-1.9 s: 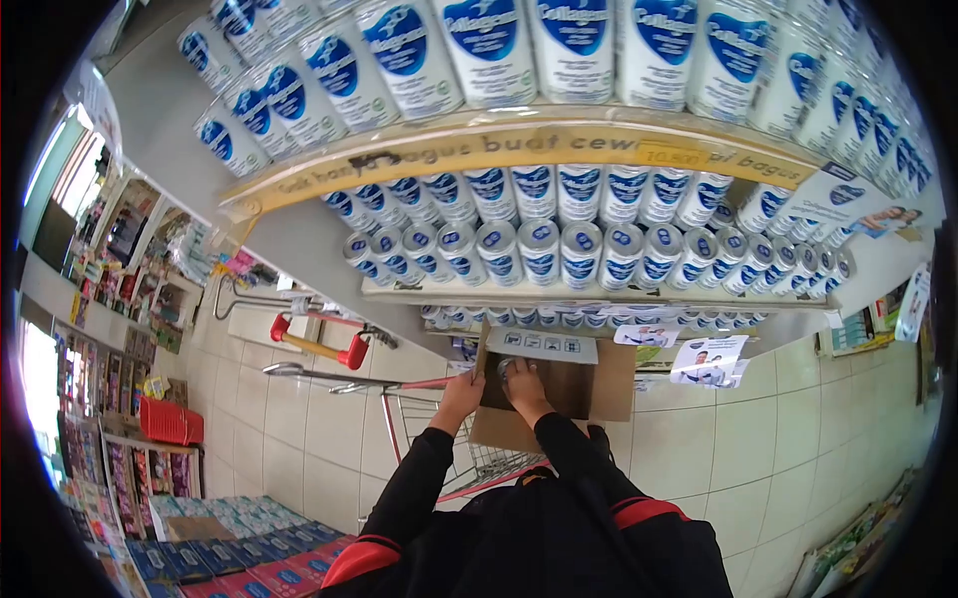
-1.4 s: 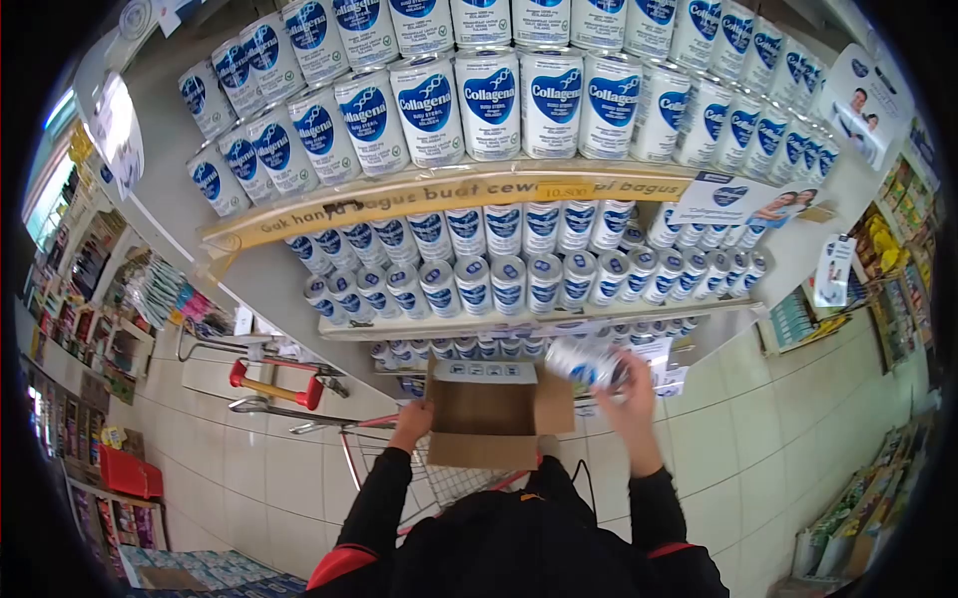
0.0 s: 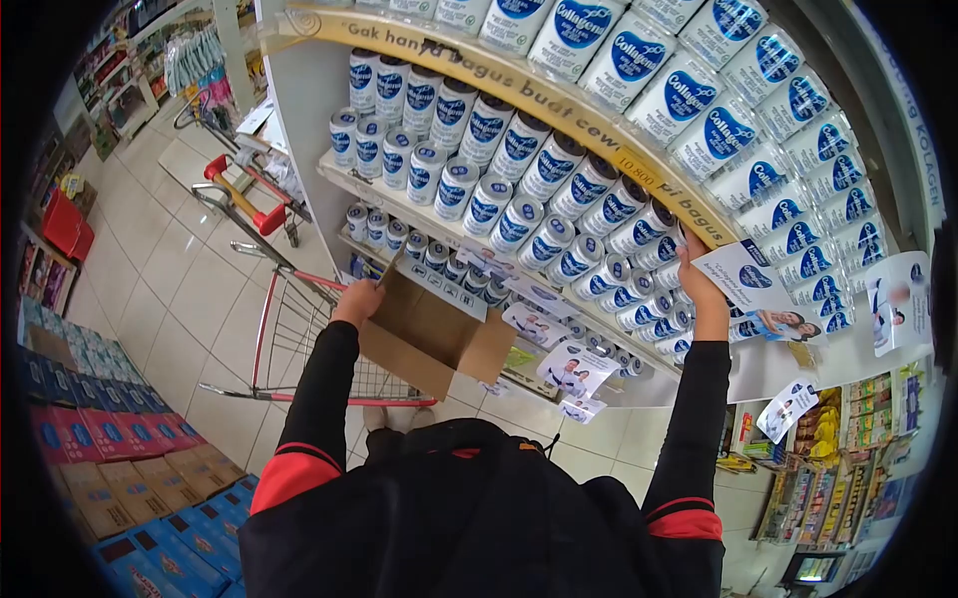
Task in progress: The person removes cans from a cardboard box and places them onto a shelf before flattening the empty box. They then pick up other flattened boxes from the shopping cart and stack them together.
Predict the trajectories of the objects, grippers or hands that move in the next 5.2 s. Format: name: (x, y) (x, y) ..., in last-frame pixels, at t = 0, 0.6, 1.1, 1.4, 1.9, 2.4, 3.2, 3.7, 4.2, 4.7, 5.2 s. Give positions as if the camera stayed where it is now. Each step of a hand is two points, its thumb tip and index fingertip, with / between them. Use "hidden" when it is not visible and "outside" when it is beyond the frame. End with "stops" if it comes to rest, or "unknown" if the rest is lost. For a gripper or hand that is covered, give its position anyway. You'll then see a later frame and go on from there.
white Collagena cardboard box: (431, 321) (425, 334) (413, 362) (339, 409) (384, 434) (426, 433) (355, 394) (353, 421) (385, 429) (426, 402) (437, 400)
left hand: (383, 287)/(377, 292) (379, 296)/(382, 288) (350, 343)/(357, 336) (282, 404)/(293, 393) (281, 428)/(300, 417) (363, 474)/(360, 432) (298, 415)/(298, 380) (307, 460)/(300, 438) (344, 464)/(330, 440) (385, 439)/(370, 413) (399, 435)/(381, 408)
right hand: (682, 252)/(686, 222) (577, 420)/(572, 413) (540, 475)/(537, 468) (461, 458)/(474, 442) (447, 460)/(455, 441) (444, 455)/(474, 438) (653, 437)/(667, 417) (738, 308)/(750, 299) (722, 306)/(729, 287) (750, 315)/(755, 302) (746, 313)/(747, 299)

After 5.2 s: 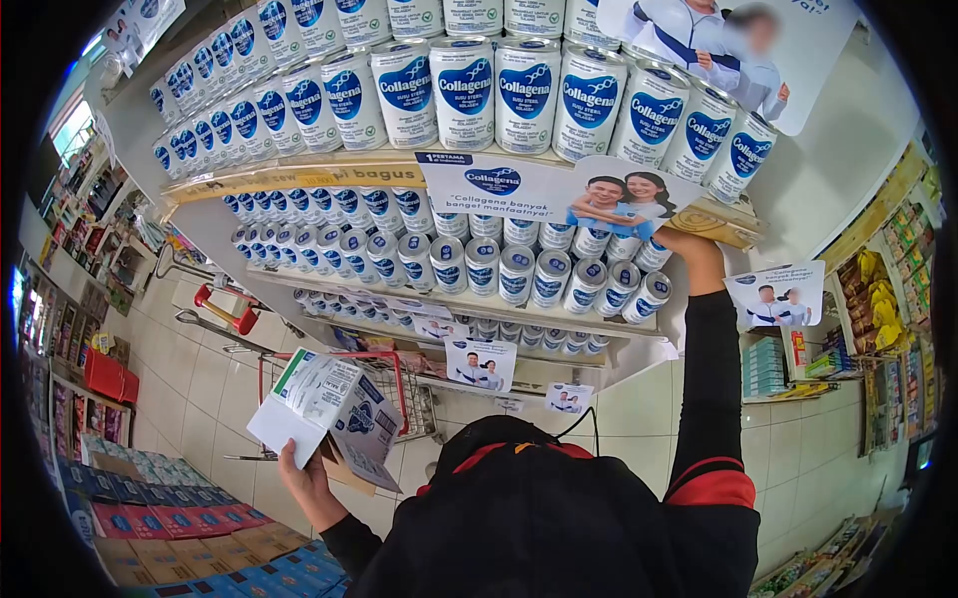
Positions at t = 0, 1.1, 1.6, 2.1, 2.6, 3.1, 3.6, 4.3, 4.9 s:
white Collagena cardboard box: (326, 416) (331, 426) (332, 427) (330, 435) (336, 422) (326, 435) (332, 429) (332, 431) (316, 433)
left hand: (288, 442)/(288, 428) (290, 446)/(290, 434) (292, 451)/(291, 438) (291, 456)/(292, 444) (295, 447)/(295, 433) (291, 458)/(293, 447) (294, 451)/(295, 439) (297, 452)/(296, 439) (286, 453)/(286, 441)
right hand: (644, 220)/(653, 204) (668, 225)/(676, 201) (668, 224)/(674, 205) (642, 304)/(663, 280) (626, 295)/(653, 273) (612, 288)/(642, 273) (614, 287)/(641, 271) (618, 291)/(648, 268) (638, 304)/(662, 287)

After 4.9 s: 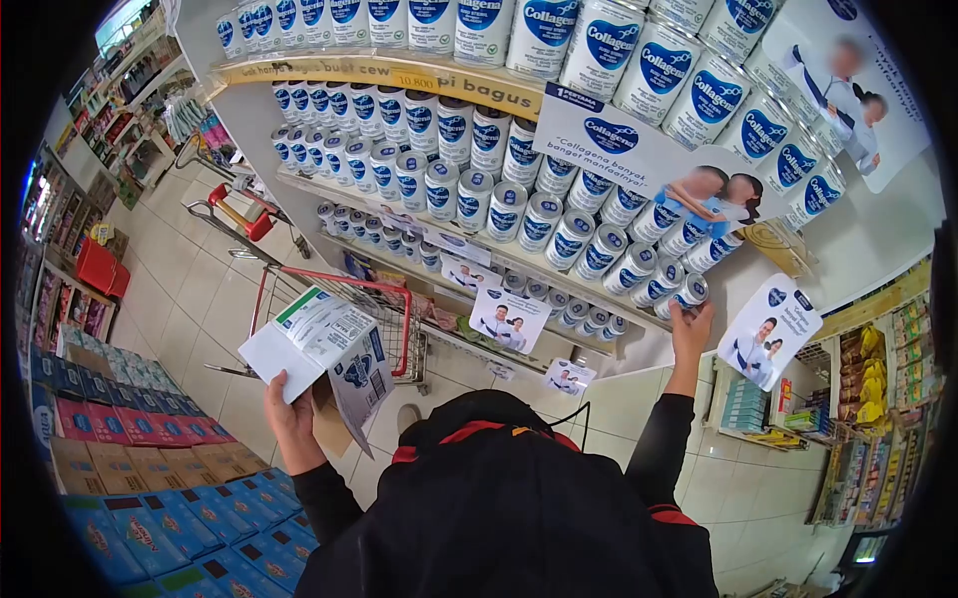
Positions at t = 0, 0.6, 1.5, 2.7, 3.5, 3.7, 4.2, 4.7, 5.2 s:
white Collagena cardboard box: (320, 356) (269, 279) (356, 314) (378, 316) (364, 302) (369, 300) (377, 303) (392, 298) (395, 302)
strip of clear printed packing tape: hidden (295, 271) (295, 271) (366, 308) (439, 384) (404, 316) (413, 307) (431, 299) (438, 299)
left hand: (282, 372)/(284, 358) (221, 311)/(230, 294) (323, 300)/(335, 296) (358, 308)/(348, 278) (337, 276)/(333, 252) (345, 281)/(344, 248) (364, 345)/(362, 284) (371, 338)/(377, 275) (377, 344)/(388, 293)
right hand: (674, 301)/(697, 293) (422, 308)/(435, 289) (386, 336)/(391, 346) (405, 329)/(403, 321) (497, 377)/(499, 382) (401, 331)/(439, 320) (405, 331)/(428, 323) (424, 334)/(443, 326) (425, 336)/(449, 328)

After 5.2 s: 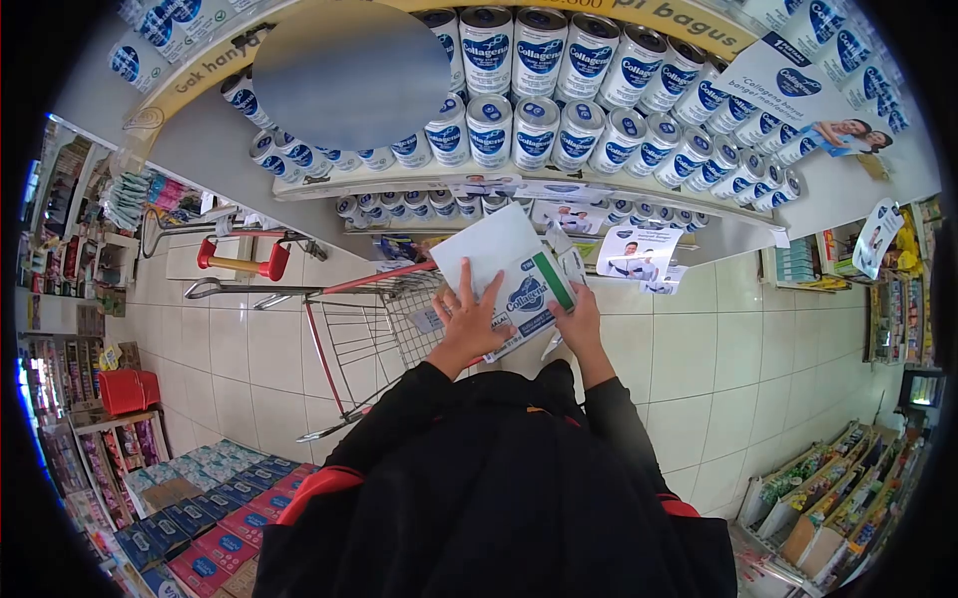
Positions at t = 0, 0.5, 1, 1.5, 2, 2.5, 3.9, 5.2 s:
white Collagena cardboard box: (506, 280) (501, 276) (498, 279) (497, 280) (479, 276) (459, 288) (410, 296) (357, 298)
strip of clear printed packing tape: (569, 262) (568, 270) (582, 300) (549, 298) (556, 296) (555, 302) (378, 301) (387, 299)
left hand: (512, 336)/(499, 274) (508, 340)/(496, 275) (512, 345)/(490, 279) (508, 346)/(476, 280) (500, 344)/(459, 280) (499, 346)/(488, 321) (374, 328)/(362, 334) (346, 331)/(343, 342)
right hand: (553, 302)/(572, 283) (543, 306)/(569, 281) (530, 334)/(533, 320) (536, 321)/(546, 316) (539, 316)/(544, 320) (551, 308)/(542, 298) (386, 310)/(372, 298) (365, 309)/(375, 296)

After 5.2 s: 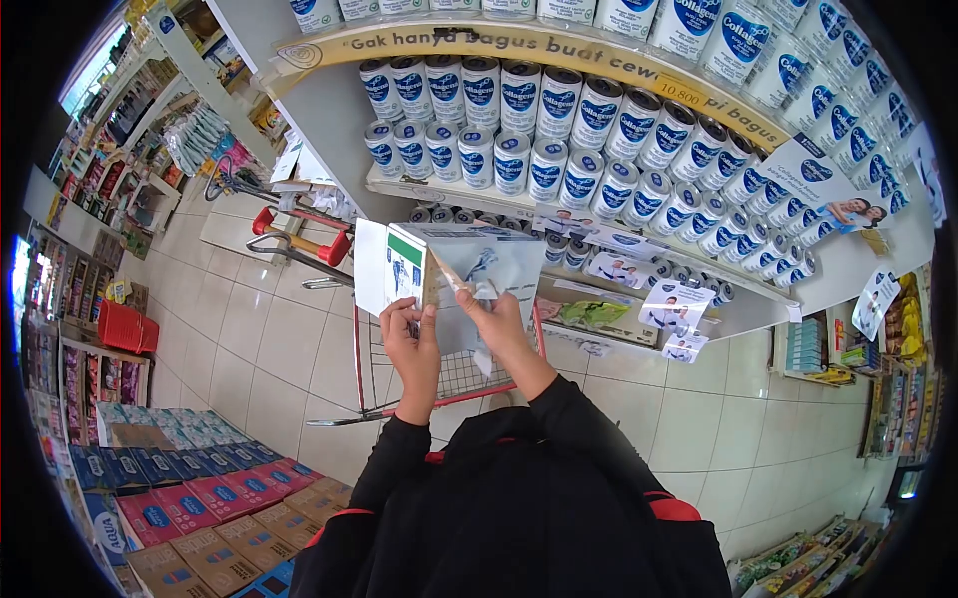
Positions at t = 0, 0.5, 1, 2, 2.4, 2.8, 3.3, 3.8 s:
white Collagena cardboard box: (449, 284) (438, 302) (339, 324) (239, 385) (206, 364) (234, 345) (268, 353) (304, 361)
strip of clear printed packing tape: (476, 292) (524, 278) (686, 309) (513, 363) (462, 363) (474, 358) (373, 398) hidden
left hand: (429, 310)/(422, 320) (361, 319)/(362, 327) (278, 357)/(281, 364) (188, 445)/(195, 445) (165, 417)/(170, 418) (185, 373)/(190, 380) (221, 366)/(222, 372) (242, 364)/(247, 349)
right hand: (457, 294)/(462, 288) (532, 258)/(528, 253) (702, 306)/(699, 296) (526, 347)/(532, 340) (461, 331)/(467, 329) (477, 347)/(484, 349) (342, 344)/(358, 317) (334, 385)/(384, 335)

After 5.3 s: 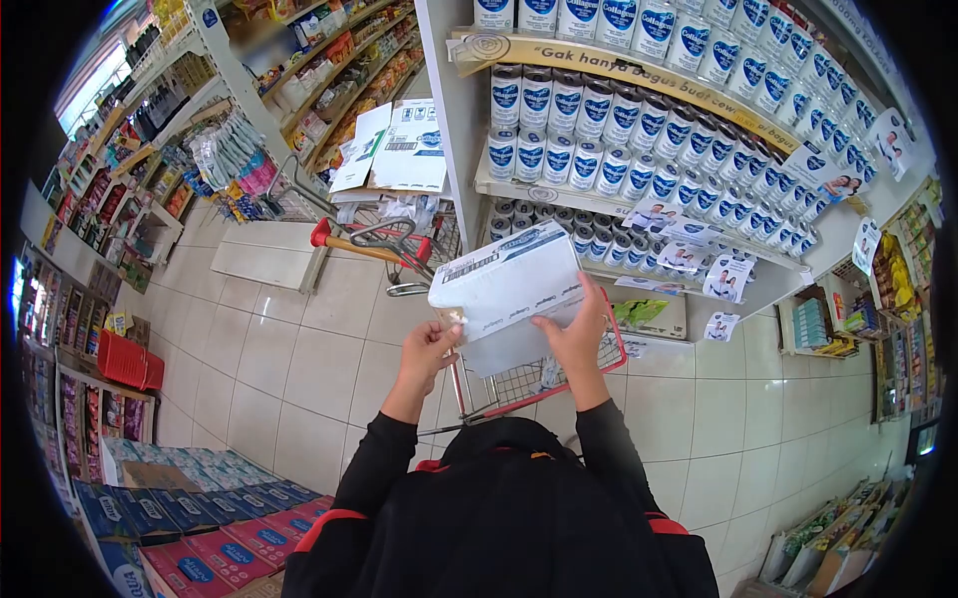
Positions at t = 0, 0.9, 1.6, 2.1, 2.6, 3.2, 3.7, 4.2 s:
white Collagena cardboard box: (509, 299) (495, 320) (470, 309) (467, 312) (461, 312) (483, 311) (469, 307) (513, 299)
left hand: (459, 326)/(452, 330) (448, 313)/(448, 312) (511, 369)/(523, 316) (481, 366)/(500, 302) (474, 368)/(485, 298) (480, 348)/(458, 340) (474, 308)/(497, 277) (476, 318)/(492, 287)
right hand: (539, 318)/(584, 275) (555, 320)/(571, 300) (542, 313)/(552, 311) (537, 314)/(549, 313) (538, 301)/(549, 299) (544, 295)/(553, 292) (497, 313)/(503, 296) (501, 344)/(517, 292)

